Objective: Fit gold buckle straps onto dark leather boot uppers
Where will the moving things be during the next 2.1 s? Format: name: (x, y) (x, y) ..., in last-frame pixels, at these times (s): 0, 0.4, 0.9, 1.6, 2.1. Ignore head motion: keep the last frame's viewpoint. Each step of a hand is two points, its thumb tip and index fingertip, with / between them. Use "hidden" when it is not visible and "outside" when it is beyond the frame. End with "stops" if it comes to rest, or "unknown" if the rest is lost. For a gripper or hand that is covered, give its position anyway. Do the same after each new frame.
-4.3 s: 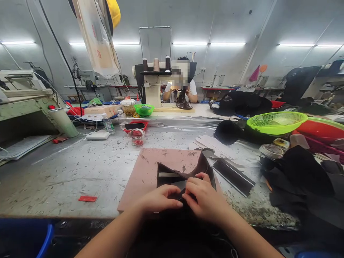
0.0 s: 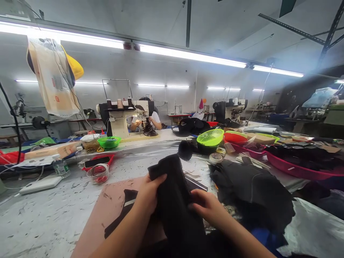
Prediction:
black fabric lining piece: (177, 206) (177, 214) (190, 227) (193, 236) (186, 230)
left hand: (168, 174)/(165, 170) (162, 175)/(160, 172) (186, 201)/(184, 198) (189, 211)/(183, 206) (169, 229)/(168, 220)
right hand: (187, 202)/(187, 199) (204, 215)/(206, 222) (187, 199)/(190, 205) (188, 209)/(188, 204) (184, 206)/(187, 209)

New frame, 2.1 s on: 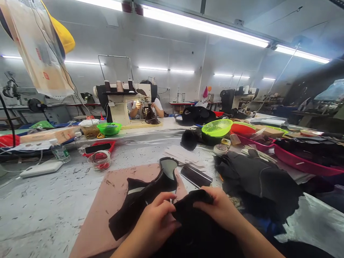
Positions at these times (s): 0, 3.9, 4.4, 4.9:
dark leather boot upper: (142, 199) hidden hidden (136, 209)
right hand: (194, 200)/(196, 203) (195, 189)/(193, 184) (197, 177)/(194, 174) outside

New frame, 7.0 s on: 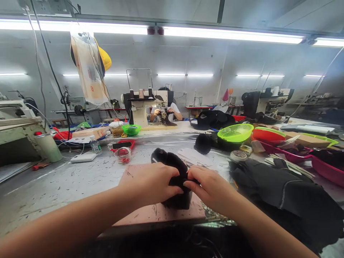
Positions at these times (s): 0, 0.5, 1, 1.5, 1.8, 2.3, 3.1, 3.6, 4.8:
dark leather boot upper: (176, 183) (176, 198) (176, 192) (177, 194) (178, 193) (184, 197) (200, 201) (199, 204) (189, 213)
left hand: (177, 188)/(174, 183) (168, 178)/(165, 178) (168, 176)/(166, 174) (167, 183)/(165, 176) (173, 180)/(170, 181) (180, 179)/(178, 183) (199, 192)/(193, 185) (195, 203)/(188, 195) (189, 204)/(176, 204)
right hand: (187, 182)/(191, 187) (186, 191)/(178, 184) (178, 179)/(178, 179) (183, 190)/(173, 188) (183, 193)/(184, 186) (184, 185)/(191, 176) (220, 202)/(223, 196) (228, 206)/(224, 207) (214, 217)/(206, 211)

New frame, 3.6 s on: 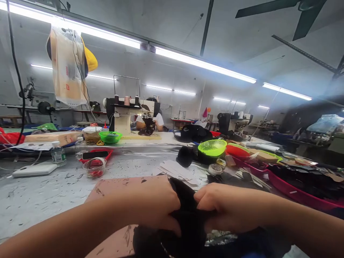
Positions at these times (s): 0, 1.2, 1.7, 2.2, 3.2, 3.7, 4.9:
dark leather boot upper: (180, 233) (169, 248) (167, 244) (169, 243) (166, 238) (169, 229) (165, 234)
left hand: (176, 231)/(168, 222) (169, 234)/(154, 235) (165, 229)/(151, 237) (168, 215)/(161, 225) (163, 202)/(157, 202) (167, 202)/(158, 205) (166, 214)/(166, 207)
right hand: (209, 233)/(206, 234) (196, 249)/(187, 242) (189, 238)/(184, 233) (189, 230)/(187, 221) (185, 220)/(192, 224) (193, 212)/(189, 208) (180, 211)/(186, 214)

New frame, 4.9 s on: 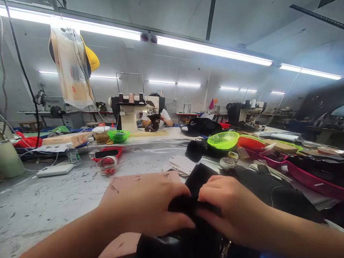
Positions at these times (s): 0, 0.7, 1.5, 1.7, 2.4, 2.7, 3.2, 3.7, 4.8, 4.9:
dark leather boot upper: (185, 233) (168, 192) (157, 199) (154, 194) (157, 201) (156, 197) (158, 208) (156, 210) (158, 204) (157, 205)
left hand: (185, 213)/(185, 206) (168, 162)/(168, 163) (131, 200)/(140, 204) (140, 203)/(143, 203) (147, 222)/(154, 208) (140, 239)/(150, 214) (132, 226)/(138, 224) (129, 227)/(134, 227) (123, 213)/(128, 209) (123, 213)/(128, 209)
right hand: (199, 209)/(205, 212) (181, 202)/(177, 201) (184, 182)/(183, 183) (178, 190)/(179, 193) (169, 183)/(168, 176) (180, 189)/(180, 190) (164, 205)/(159, 206) (162, 212)/(159, 206) (173, 212)/(172, 214) (173, 210)/(173, 213)

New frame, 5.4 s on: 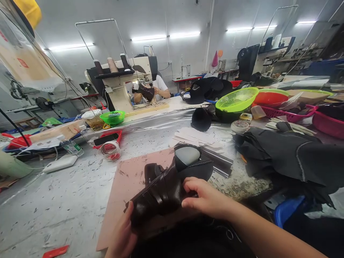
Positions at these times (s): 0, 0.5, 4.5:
dark leather boot upper: (167, 188) (178, 150) (185, 172)
left hand: (133, 199)/(139, 192) (132, 194)/(122, 183) (170, 195)/(179, 182)
right hand: (183, 204)/(189, 201) (180, 190)/(174, 190) (196, 188)/(193, 174)

